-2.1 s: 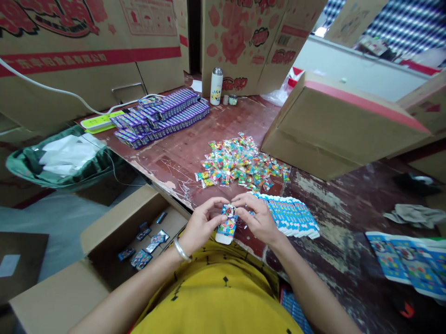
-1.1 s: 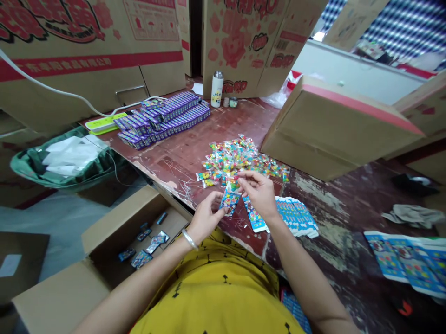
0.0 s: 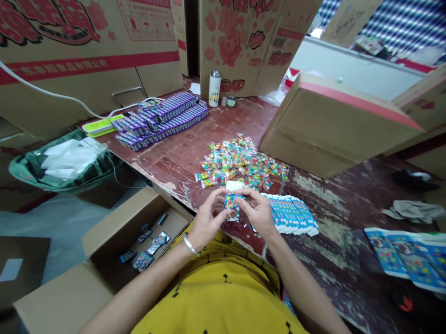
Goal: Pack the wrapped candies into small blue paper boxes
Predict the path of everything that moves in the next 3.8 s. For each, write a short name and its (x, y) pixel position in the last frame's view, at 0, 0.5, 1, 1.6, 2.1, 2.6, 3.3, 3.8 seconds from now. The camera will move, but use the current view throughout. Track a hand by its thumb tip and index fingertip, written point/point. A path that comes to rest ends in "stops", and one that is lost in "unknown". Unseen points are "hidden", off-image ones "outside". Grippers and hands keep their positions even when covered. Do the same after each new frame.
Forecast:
small blue paper box: (233, 205) (234, 213) (231, 217) hidden hidden hidden hidden hidden
small blue paper box: hidden hidden hidden (252, 212) (252, 213) (243, 212) (230, 221) (226, 217)
left hand: (232, 210)/(230, 193) (234, 211)/(226, 195) (231, 217)/(232, 203) (218, 222)/(221, 215) (243, 221)/(242, 215) (244, 251)/(251, 227) (233, 239)/(227, 224) (223, 231)/(224, 217)
right hand: (238, 199)/(236, 194) (237, 198)/(240, 198) (239, 201)/(239, 206) (248, 211)/(247, 195) (247, 211)/(248, 196) (262, 202)/(259, 200) (231, 207)/(235, 202) (233, 214)/(235, 208)

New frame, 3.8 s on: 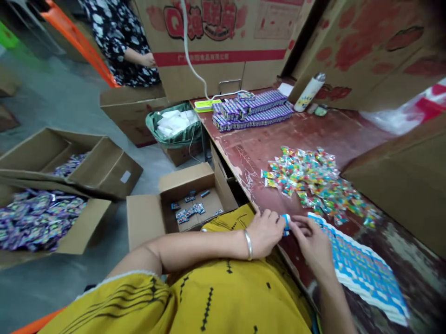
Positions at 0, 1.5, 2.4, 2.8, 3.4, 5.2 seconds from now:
small blue paper box: (285, 224) (313, 228) (307, 234) (303, 223) (298, 211) hidden
left hand: (280, 235)/(285, 223) (313, 230)/(312, 207) (308, 232)/(316, 214) (300, 218)/(288, 207) (293, 217)/(291, 210) unknown
right hand: (295, 225)/(297, 220) (323, 226)/(327, 218) (323, 218)/(323, 228) (327, 218)/(326, 208) (348, 199)/(346, 197) unknown

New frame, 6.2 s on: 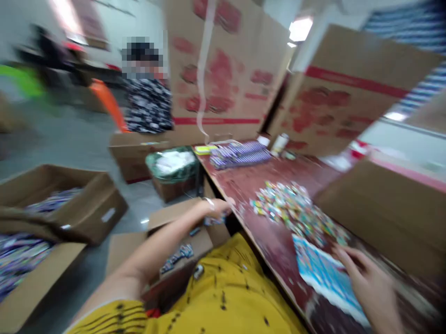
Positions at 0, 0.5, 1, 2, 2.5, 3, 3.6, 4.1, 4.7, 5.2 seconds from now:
small blue paper box: hidden (311, 252) (314, 251) (296, 233) (298, 247) (294, 242) (292, 245) (280, 220) (297, 228) (300, 232)
left hand: (237, 207)/(233, 210) (312, 273)/(302, 252) (304, 260)/(298, 243) (298, 236)/(297, 240) (298, 246)/(298, 236) (293, 242)/(292, 230) (292, 242)/(291, 234) (281, 228)/(278, 222) (295, 240)/(293, 230) (300, 239)/(297, 225)
right hand: (339, 257)/(338, 256) (307, 244)/(311, 240) (309, 232)/(311, 236) (305, 238)/(307, 234) (304, 240)/(302, 240) (300, 235)/(303, 238) (307, 234)/(300, 238) (300, 226)/(302, 222) (302, 222)/(300, 224) (303, 230)/(302, 226)

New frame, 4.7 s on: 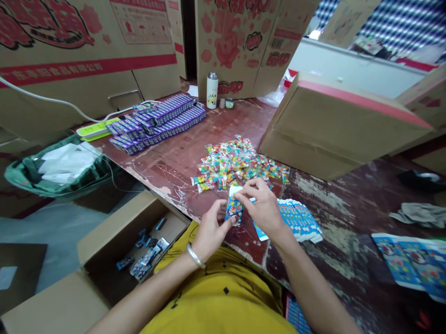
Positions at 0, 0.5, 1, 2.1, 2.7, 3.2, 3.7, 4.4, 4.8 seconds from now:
small blue paper box: (235, 207) (238, 211) (236, 219) hidden hidden hidden hidden hidden hidden
small blue paper box: hidden hidden hidden hidden hidden (229, 214) (230, 206) (233, 214) (233, 230)
fanned stack of flat blue boxes: (291, 220) (291, 220) (291, 220) (284, 219) (265, 217) (273, 220) stops
left hand: (237, 218)/(234, 205) (240, 219)/(236, 201) (237, 220)/(228, 198) (182, 227)/(190, 208) (252, 265)/(263, 237) (231, 271)/(241, 236) (234, 220)/(229, 193) (235, 212)/(233, 201) (236, 221)/(237, 211)
right hand: (240, 195)/(239, 197) (242, 205)/(242, 198) (237, 204)/(240, 205) (276, 211)/(284, 198) (268, 211)/(285, 201) (225, 207)/(227, 197) (237, 191)/(237, 196) (240, 211)/(243, 203) (242, 212)/(243, 217)

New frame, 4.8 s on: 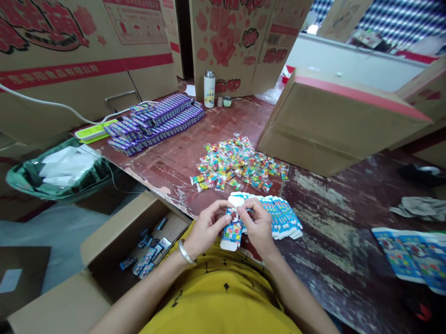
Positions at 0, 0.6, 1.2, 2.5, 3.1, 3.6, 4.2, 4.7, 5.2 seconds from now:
small blue paper box: (232, 227) (229, 226) (226, 229) (225, 200) (229, 206) (231, 212) (228, 213) (165, 226) hidden
left hand: (234, 218)/(236, 209) (233, 218)/(224, 205) (230, 220)/(231, 208) (229, 211)/(226, 202) (230, 213)/(225, 194) (233, 214)/(224, 198) (228, 215)/(225, 193) (176, 225)/(187, 216) (242, 222)/(232, 200)
right hand: (240, 210)/(241, 214) (234, 207)/(239, 207) (239, 212)/(236, 220) (227, 186)/(232, 191) (235, 202)/(234, 200) (237, 202)/(241, 196) (231, 198)/(233, 204) (250, 196)/(250, 194) (238, 191)/(245, 193)

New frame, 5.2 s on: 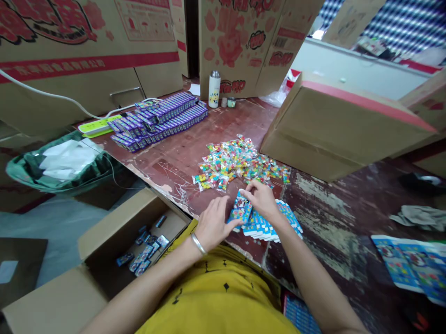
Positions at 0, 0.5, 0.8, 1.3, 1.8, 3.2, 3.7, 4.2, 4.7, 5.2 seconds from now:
small blue paper box: (240, 211) (235, 215) (231, 210) (235, 212) (231, 217) (227, 222) (220, 215) (198, 192) (223, 200) (232, 208)
left hand: (244, 224)/(235, 202) (241, 220)/(247, 205) (236, 213)/(240, 209) (231, 213)/(230, 193) (230, 214)/(225, 201) (228, 216)/(231, 197) (214, 212)/(207, 207) (199, 203)/(199, 197) (224, 210)/(226, 200) (233, 215)/(230, 196)
right hand: (240, 193)/(247, 195) (240, 212)/(240, 204) (242, 208)/(246, 201) (241, 206)/(244, 196) (242, 204)/(243, 198) (236, 200)/(240, 206) (227, 193)/(227, 193) (228, 186)/(230, 182) (230, 188)/(228, 184) (238, 201)/(237, 196)

